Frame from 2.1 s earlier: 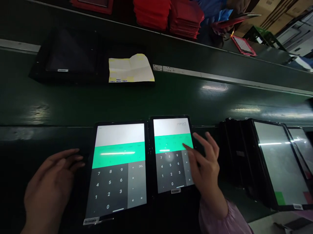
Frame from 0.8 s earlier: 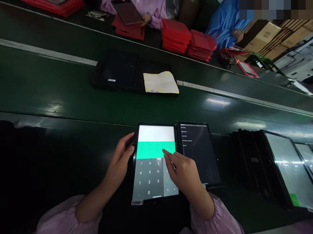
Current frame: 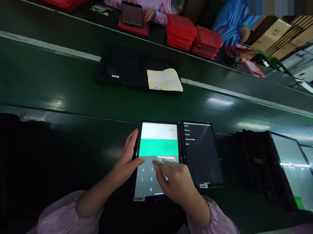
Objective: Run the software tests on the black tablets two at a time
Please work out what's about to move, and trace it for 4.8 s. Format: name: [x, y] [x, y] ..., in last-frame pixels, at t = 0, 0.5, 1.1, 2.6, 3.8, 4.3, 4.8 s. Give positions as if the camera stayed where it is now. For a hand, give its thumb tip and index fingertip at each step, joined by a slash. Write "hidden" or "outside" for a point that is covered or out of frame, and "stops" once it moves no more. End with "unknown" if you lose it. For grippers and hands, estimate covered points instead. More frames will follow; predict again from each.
left hand: [142, 154]/[138, 129] [140, 154]/[138, 129] [134, 138]/[136, 126] [142, 132]/[143, 120] [140, 131]/[142, 118] [139, 130]/[143, 119] [143, 128]/[143, 118]
right hand: [159, 164]/[152, 161] [173, 152]/[166, 148] [201, 140]/[194, 137] [215, 146]/[203, 143] [210, 148]/[200, 149] [200, 140]/[198, 132] [213, 142]/[203, 138]

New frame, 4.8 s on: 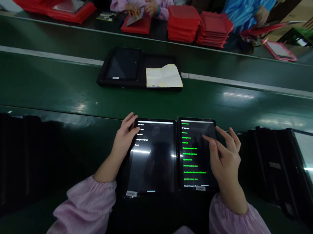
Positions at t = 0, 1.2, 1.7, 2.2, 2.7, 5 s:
left hand: [138, 126]/[139, 116] [140, 136]/[137, 116] unknown

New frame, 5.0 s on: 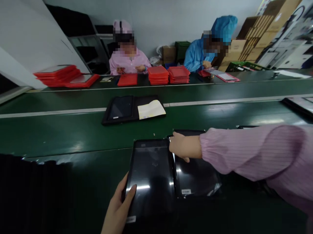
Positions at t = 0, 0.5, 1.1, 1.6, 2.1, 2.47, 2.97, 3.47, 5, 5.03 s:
black tablet with wrinkled screen film: hidden [192, 169] [183, 173] [188, 169] [194, 160] [209, 144] [214, 170] [187, 178] [197, 166] [197, 166]
black tablet with barcode label: [151, 179] [154, 174] [157, 169] [158, 177] [150, 170] stops
left hand: [131, 180]/[130, 171] [171, 178]/[173, 163] [167, 160]/[165, 146] [165, 145]/[163, 140] [166, 145]/[165, 139] [184, 158]/[191, 154] [156, 157]/[155, 155] [181, 178]/[181, 176] unknown

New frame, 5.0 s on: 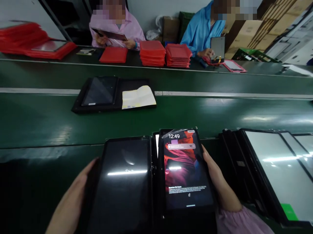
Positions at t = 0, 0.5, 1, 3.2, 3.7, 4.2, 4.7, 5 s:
black tablet with wrinkled screen film: [186, 170] [181, 167] [180, 166] [175, 165] stops
black tablet with barcode label: [123, 185] [119, 187] [117, 188] [121, 183] stops
left hand: [85, 169]/[97, 165] [96, 170]/[100, 163] [109, 175]/[104, 157] [96, 215]/[89, 182] [103, 226]/[84, 189] [103, 223]/[83, 188] [104, 221]/[85, 187] [101, 217]/[85, 187]
right hand: [202, 148]/[192, 139] [192, 145]/[187, 134] [198, 150]/[193, 137] [198, 195]/[186, 187] [198, 204]/[186, 203] [191, 193]/[182, 191] [180, 189]/[173, 180] [195, 176]/[188, 175]

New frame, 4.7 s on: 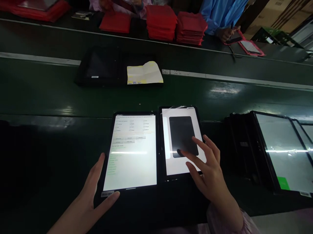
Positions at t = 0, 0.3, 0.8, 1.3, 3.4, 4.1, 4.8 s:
right hand: [187, 159]/[180, 152] [202, 151]/[194, 150] [193, 153]/[186, 146] [202, 152]/[194, 145] [179, 171]/[171, 169] [180, 169]/[172, 170] [185, 165]/[176, 165]

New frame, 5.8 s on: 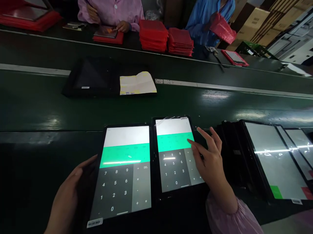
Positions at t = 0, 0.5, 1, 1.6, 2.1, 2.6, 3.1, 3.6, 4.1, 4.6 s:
right hand: [192, 145]/[184, 139] [177, 160]/[169, 157] [192, 142]/[186, 139] [172, 147]/[165, 145] [140, 156]/[135, 153] [117, 175]/[108, 174] [137, 156]/[132, 153] [162, 141]/[160, 134] [174, 145]/[172, 137] [197, 156]/[191, 150]

